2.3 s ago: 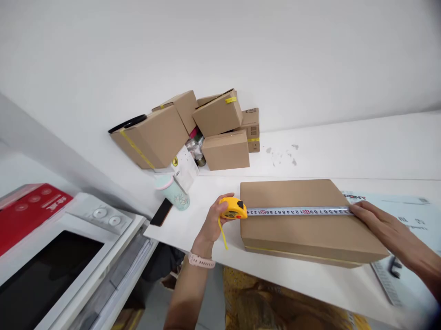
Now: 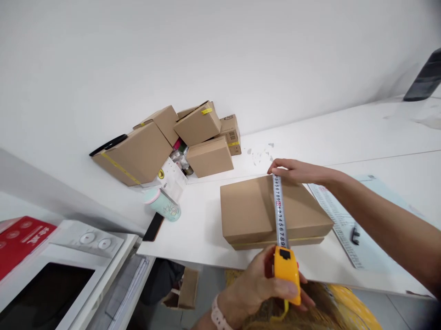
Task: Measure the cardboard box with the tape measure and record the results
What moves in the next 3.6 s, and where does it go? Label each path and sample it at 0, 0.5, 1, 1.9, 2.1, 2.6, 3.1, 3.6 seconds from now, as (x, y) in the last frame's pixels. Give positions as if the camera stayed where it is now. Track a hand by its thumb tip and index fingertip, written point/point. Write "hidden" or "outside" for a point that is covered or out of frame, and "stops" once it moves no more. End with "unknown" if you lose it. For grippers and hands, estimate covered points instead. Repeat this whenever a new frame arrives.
cardboard box with yellow tape stripe: (270, 213) (270, 213) (270, 213) (270, 213) (270, 213) (281, 204) (275, 202) (275, 199)
yellow tape measure: (287, 273) (303, 262) (306, 263) (209, 256) (211, 250) (210, 223) (285, 268) (289, 272)
left hand: (298, 295)/(293, 265) (309, 265)/(303, 252) (314, 263)/(306, 251) (213, 266)/(205, 231) (210, 247)/(208, 233) (218, 223)/(207, 201) (292, 260)/(288, 249) (314, 304)/(293, 251)
right hand: (270, 171)/(273, 176) (261, 177)/(262, 181) (261, 176)/(263, 181) (335, 178)/(328, 179) (342, 217)/(331, 202) (308, 169)/(304, 171) (307, 165)/(301, 169) (305, 169)/(277, 165)

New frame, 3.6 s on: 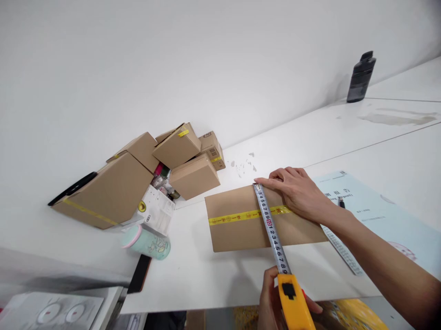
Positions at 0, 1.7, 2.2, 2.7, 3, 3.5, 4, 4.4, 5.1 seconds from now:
cardboard box with yellow tape stripe: (262, 217) (247, 203) stops
yellow tape measure: (294, 303) hidden (241, 257) (221, 201) (222, 193) stops
black and clear pen: (342, 204) (342, 204) (342, 204) (352, 217) (395, 213) (385, 218) (371, 211) (368, 214) (366, 215)
right hand: (281, 182)/(255, 182) (329, 204)/(313, 204) (342, 221)/(354, 236) (346, 204)/(337, 203) (360, 201)/(357, 205) (339, 214)/(343, 223) (335, 219)/(350, 226) (335, 222)/(350, 229) (335, 222)/(350, 231)

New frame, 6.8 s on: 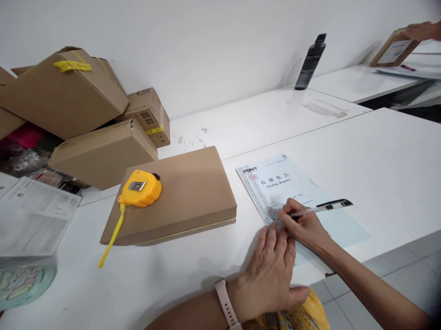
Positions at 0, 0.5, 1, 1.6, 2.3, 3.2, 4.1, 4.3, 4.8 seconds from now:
black and clear pen: (315, 209) (327, 211) (320, 212) (318, 211) (317, 210) (319, 208) (332, 209) (306, 220) (291, 214)
right hand: (277, 211)/(290, 220) (280, 206)/(289, 213) (279, 210)/(290, 220) (279, 210)/(289, 220) (279, 210)/(289, 220) (280, 209)/(290, 218) (285, 204)/(293, 212) (295, 199)/(287, 191) (294, 194)/(288, 186)

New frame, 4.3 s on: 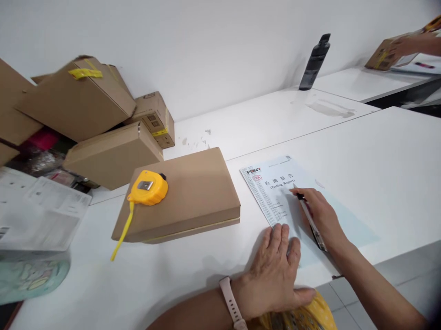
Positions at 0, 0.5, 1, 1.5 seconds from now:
yellow tape measure: (148, 188) (148, 188) (155, 199) (205, 275)
black and clear pen: (310, 220) (295, 214) stops
left hand: (322, 294)/(297, 238) (244, 226)/(239, 205) (160, 213)/(151, 192) outside/(210, 275)
right hand: (300, 200)/(291, 192) (299, 195)/(293, 186) (317, 199)/(309, 190) (250, 280)/(243, 290)

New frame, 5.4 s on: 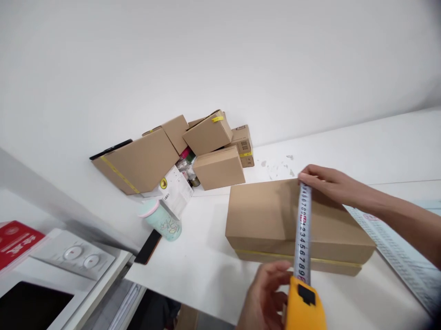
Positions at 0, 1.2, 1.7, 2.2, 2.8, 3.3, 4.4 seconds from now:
cardboard box with yellow tape stripe: (293, 225) (293, 225) (293, 225) (293, 225) (297, 210) (281, 181) (279, 183)
yellow tape measure: (305, 306) hidden hidden (236, 296) (231, 241) (238, 200) (348, 284)
right hand: (306, 173)/(314, 186) (279, 178)/(298, 181) (279, 178)/(297, 183) (358, 184)/(347, 189) (335, 185)/(337, 196) (300, 138)/(313, 153) (282, 149)/(300, 156)

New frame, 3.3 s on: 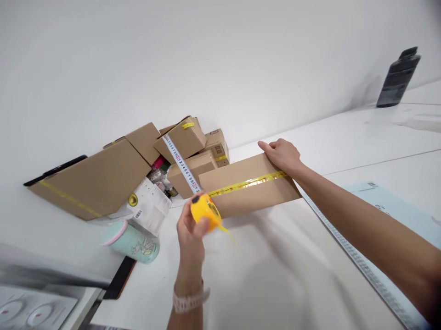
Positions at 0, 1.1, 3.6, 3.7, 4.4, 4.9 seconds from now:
cardboard box with yellow tape stripe: (248, 184) (247, 186) (246, 202) stops
yellow tape measure: (205, 212) (306, 274) hidden hidden (277, 254) (269, 253)
black and clear pen: (391, 275) (391, 275) (391, 275) (391, 275) outside (434, 262)
left hand: (208, 212)/(202, 195) (324, 303)/(294, 248) unknown
right hand: (260, 142)/(271, 155) (246, 153)/(262, 158) (347, 307)/(323, 291) (345, 300)/(326, 290) (423, 230)/(395, 226) (377, 238)/(368, 238)

